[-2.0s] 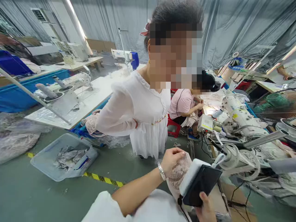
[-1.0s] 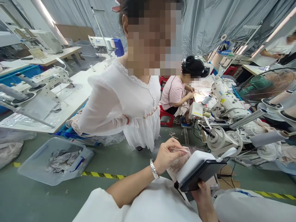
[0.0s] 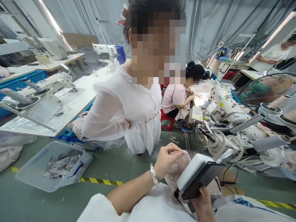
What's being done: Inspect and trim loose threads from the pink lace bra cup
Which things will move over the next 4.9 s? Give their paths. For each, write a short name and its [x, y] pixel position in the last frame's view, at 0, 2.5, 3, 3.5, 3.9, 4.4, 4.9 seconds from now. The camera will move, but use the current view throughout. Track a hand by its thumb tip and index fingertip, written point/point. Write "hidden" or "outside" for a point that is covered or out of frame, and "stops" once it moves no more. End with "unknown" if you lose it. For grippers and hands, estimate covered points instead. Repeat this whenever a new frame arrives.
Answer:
pink lace bra cup: [177, 169] [201, 180] [205, 183] [228, 195] [232, 217] outside outside
left hand: [186, 153]/[184, 156] [213, 168]/[210, 170] [218, 174]/[216, 176] [253, 201]/[237, 192] [251, 212]/[243, 210] [243, 216]/[242, 203] [242, 212]/[230, 212]

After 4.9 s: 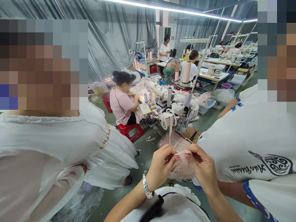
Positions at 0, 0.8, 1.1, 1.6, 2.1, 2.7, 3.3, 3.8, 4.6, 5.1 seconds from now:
pink lace bra cup: [182, 167] [189, 163] [183, 153] [173, 150] [167, 150] [166, 149] [165, 149] [164, 150] [129, 177] [121, 187]
left hand: [179, 154]/[178, 160] [170, 154]/[165, 154] [164, 150]/[162, 151] [154, 147]/[153, 146] [153, 145]/[151, 146] [152, 145]/[150, 147] [153, 145]/[150, 146] [152, 146]/[149, 147] [115, 181]/[113, 186] [104, 196]/[103, 202]
right hand: [186, 154]/[185, 154] [223, 148]/[224, 152] [212, 145]/[213, 147] [198, 144]/[197, 146] [188, 137]/[187, 138] [186, 136]/[186, 138] [187, 136]/[186, 137] [185, 136]/[185, 137] [135, 147]/[138, 146] [125, 155]/[128, 153]

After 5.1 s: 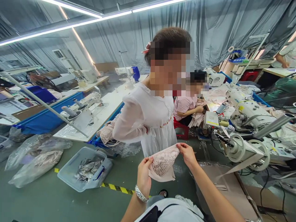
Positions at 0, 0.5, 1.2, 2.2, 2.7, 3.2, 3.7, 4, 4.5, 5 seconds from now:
pink lace bra cup: [163, 163] [161, 163] [164, 161] [170, 162] [171, 163] [174, 163] [179, 164] [183, 163] [187, 163] [192, 164]
left hand: [155, 157]/[151, 160] [152, 157]/[149, 160] [156, 155]/[151, 157] [164, 153]/[159, 156] [165, 153]/[160, 155] [168, 153]/[163, 156] [174, 154]/[168, 157] [176, 155]/[172, 157] [175, 153]/[169, 152] [177, 152]/[172, 152]
right hand: [177, 144]/[178, 145] [174, 144]/[175, 144] [179, 145]/[180, 145] [187, 148]/[187, 149] [188, 149]/[189, 150] [191, 151]/[191, 152] [197, 154]/[196, 155] [201, 159]/[200, 159] [213, 164]/[211, 164] [220, 166]/[218, 166]

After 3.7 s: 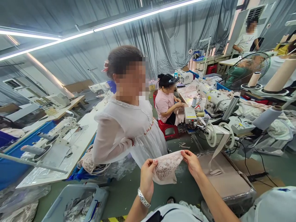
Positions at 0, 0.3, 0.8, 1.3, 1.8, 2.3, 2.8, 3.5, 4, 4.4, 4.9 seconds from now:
pink lace bra cup: [167, 168] [170, 165] [172, 164] [176, 164] [177, 162] [179, 165] [182, 169] [179, 164] [180, 164] [181, 163] [184, 177]
left hand: [158, 159]/[155, 164] [160, 160]/[157, 164] [157, 159]/[154, 160] [159, 157]/[156, 158] [161, 156]/[158, 158] [166, 158]/[164, 161] [171, 161]/[169, 165] [163, 159]/[163, 162] [163, 159]/[162, 161] [164, 159]/[163, 161] [170, 162]/[169, 159]
right hand: [181, 152]/[182, 152] [185, 155]/[185, 155] [193, 157]/[193, 157] [198, 157]/[198, 157] [199, 156]/[199, 155] [201, 154]/[201, 155] [203, 157]/[204, 157] [201, 157]/[201, 156] [201, 157]/[202, 157] [202, 157]/[203, 157] [190, 164]/[192, 166]

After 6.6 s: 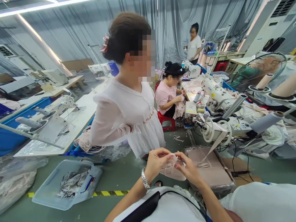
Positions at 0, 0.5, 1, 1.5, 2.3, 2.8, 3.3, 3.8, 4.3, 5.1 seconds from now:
pink lace bra cup: [173, 168] [171, 167] [172, 166] [172, 164] [175, 168] [175, 170] [175, 168] [190, 162] [186, 160] [175, 156]
left hand: [174, 154]/[172, 157] [162, 145]/[161, 148] [162, 146]/[161, 149] [163, 146]/[162, 149] [176, 153]/[174, 154] [176, 152]/[172, 151] [176, 154]/[173, 151] [171, 162]/[171, 163] [169, 154]/[165, 153] [158, 147]/[158, 148]
right hand: [174, 163]/[173, 156] [177, 163]/[177, 161] [179, 162]/[182, 166] [181, 163]/[182, 165] [179, 159]/[176, 153] [178, 153]/[178, 156] [176, 154]/[177, 155] [212, 148]/[212, 152] [214, 150]/[213, 154] [196, 153]/[196, 153]

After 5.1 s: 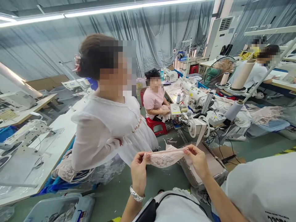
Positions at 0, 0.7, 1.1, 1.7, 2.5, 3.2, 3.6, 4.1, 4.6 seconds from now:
right hand: [183, 150]/[184, 150] [184, 149]/[184, 150] [185, 149]/[185, 149] [184, 149]/[185, 150] [183, 149]/[183, 149] [183, 149]/[184, 148] [182, 151]/[182, 151] [183, 148]/[183, 150] [174, 139]/[174, 140]

